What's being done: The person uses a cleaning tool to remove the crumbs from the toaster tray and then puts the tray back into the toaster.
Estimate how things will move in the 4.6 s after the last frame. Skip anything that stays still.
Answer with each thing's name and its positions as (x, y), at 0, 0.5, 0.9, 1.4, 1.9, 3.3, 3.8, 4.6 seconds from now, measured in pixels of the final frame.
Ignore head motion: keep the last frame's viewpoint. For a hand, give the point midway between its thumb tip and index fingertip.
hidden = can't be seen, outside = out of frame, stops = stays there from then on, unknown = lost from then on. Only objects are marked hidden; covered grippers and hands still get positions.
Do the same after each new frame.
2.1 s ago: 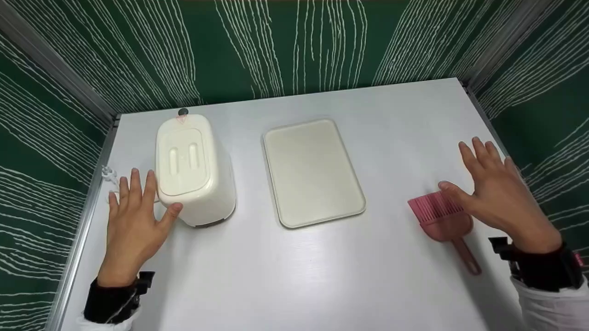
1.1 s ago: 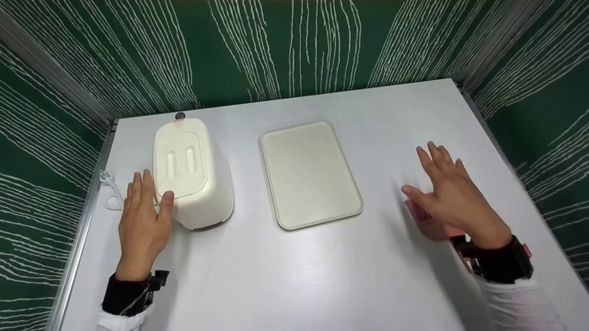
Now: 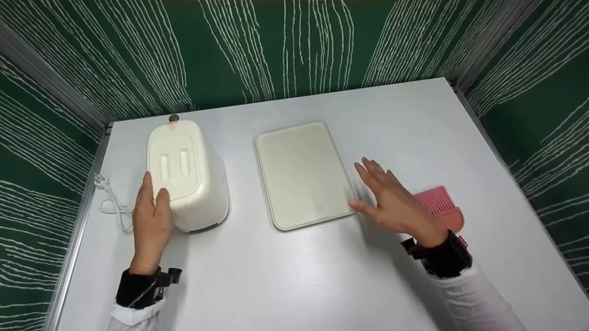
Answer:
cream toaster: (187, 176) (187, 179) (188, 182) (190, 186) (193, 190) (196, 205) stops
left hand: (166, 178) (169, 183) (171, 187) (172, 193) (177, 199) (189, 221) (192, 225) (200, 224)
right hand: (365, 182) (342, 193) (309, 209) (271, 209) (256, 206) (251, 222) (255, 226) (264, 235)

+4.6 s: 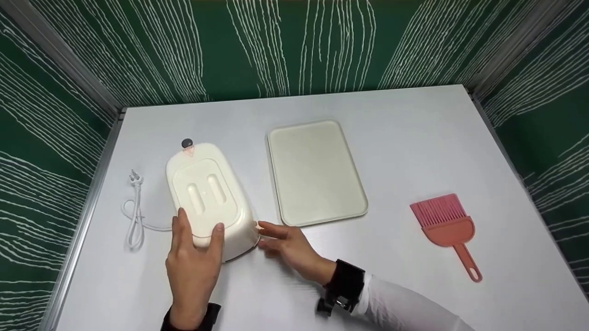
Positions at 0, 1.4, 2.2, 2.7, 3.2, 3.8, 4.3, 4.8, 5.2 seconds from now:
metal crumb tray with gray handle: hidden hidden hidden (239, 259) (239, 259) (241, 261) (244, 261) (246, 265) (249, 268)
right hand: (272, 230) (258, 249) (258, 251) (259, 250) (259, 249) (261, 255) (264, 261) (268, 268) (272, 275)

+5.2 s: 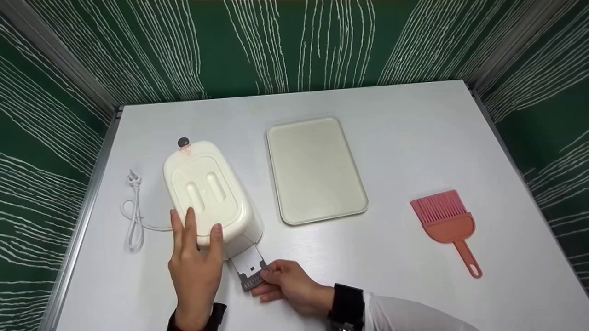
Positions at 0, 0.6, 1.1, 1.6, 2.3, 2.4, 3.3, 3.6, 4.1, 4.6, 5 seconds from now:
metal crumb tray with gray handle: (249, 267) (252, 271) (255, 273) (258, 274) (263, 275) (264, 276) (273, 276) (279, 277) (293, 265) (299, 245) (302, 232)
right hand: (273, 273) (281, 281) (286, 287) (290, 289) (300, 292) (302, 293) (316, 286) (322, 285) (337, 274) (343, 259) (345, 248)

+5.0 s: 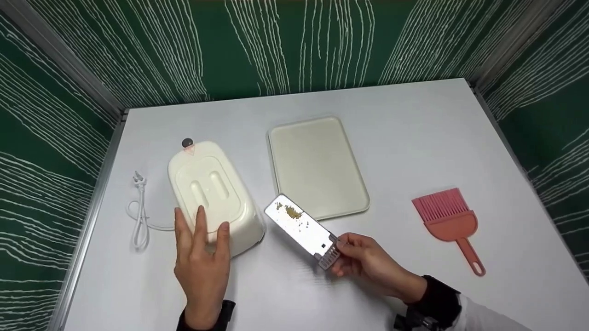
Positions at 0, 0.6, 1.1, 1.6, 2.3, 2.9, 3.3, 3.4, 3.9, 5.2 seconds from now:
metal crumb tray with gray handle: (303, 230) (302, 202) (302, 187) (307, 180) (310, 178) (312, 174) (315, 171) (316, 170) (315, 169) (314, 162)
beige rectangular tray: (318, 170) (318, 170) (318, 170) (318, 170) (318, 170) (318, 170) (318, 170) (318, 170) (319, 171) (328, 184)
left hand: (227, 217) (286, 238) (313, 221) (327, 217) (329, 210) (322, 209) (315, 200) (314, 198) (309, 193) (302, 179)
right hand: (346, 246) (343, 225) (341, 218) (341, 213) (340, 214) (356, 210) (372, 201) (376, 199) (380, 200) (394, 222)

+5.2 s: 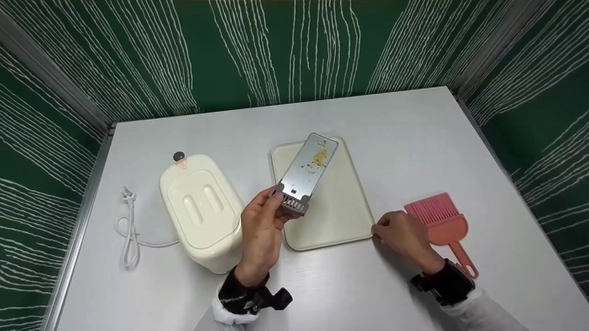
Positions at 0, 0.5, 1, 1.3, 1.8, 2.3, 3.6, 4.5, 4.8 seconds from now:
metal crumb tray with gray handle: (307, 172) (311, 175) (315, 178) (317, 178) (316, 178) (317, 179) (316, 181) stops
beige rectangular tray: (322, 193) (326, 201) (332, 210) (334, 216) (340, 221) stops
pink hand brush: (443, 227) (443, 227) (443, 227) (443, 227) (443, 227) (443, 227) (442, 227) (446, 219) (449, 214)
right hand: (387, 229) (393, 237) (398, 252) (401, 259) (406, 268) (411, 265) (473, 261) (486, 239) (486, 224)

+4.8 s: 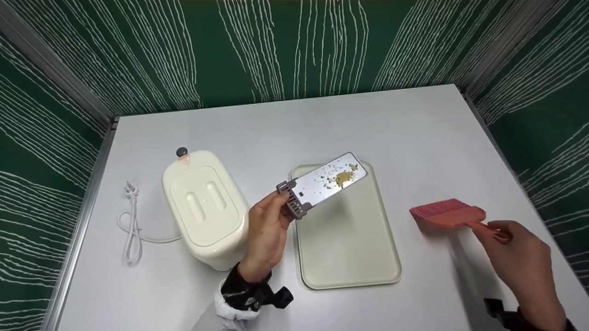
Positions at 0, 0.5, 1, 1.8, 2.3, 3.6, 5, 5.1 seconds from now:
metal crumb tray with gray handle: (324, 183) (326, 183) (327, 184) (327, 183) (324, 183) (324, 195) (296, 204) (297, 204)
pink hand brush: (455, 216) (451, 207) (449, 205) (463, 169) (464, 170) (411, 181) (344, 197) (345, 197)
right hand: (493, 227) (485, 204) (481, 194) (503, 165) (523, 161) (463, 169) (391, 185) (392, 185)

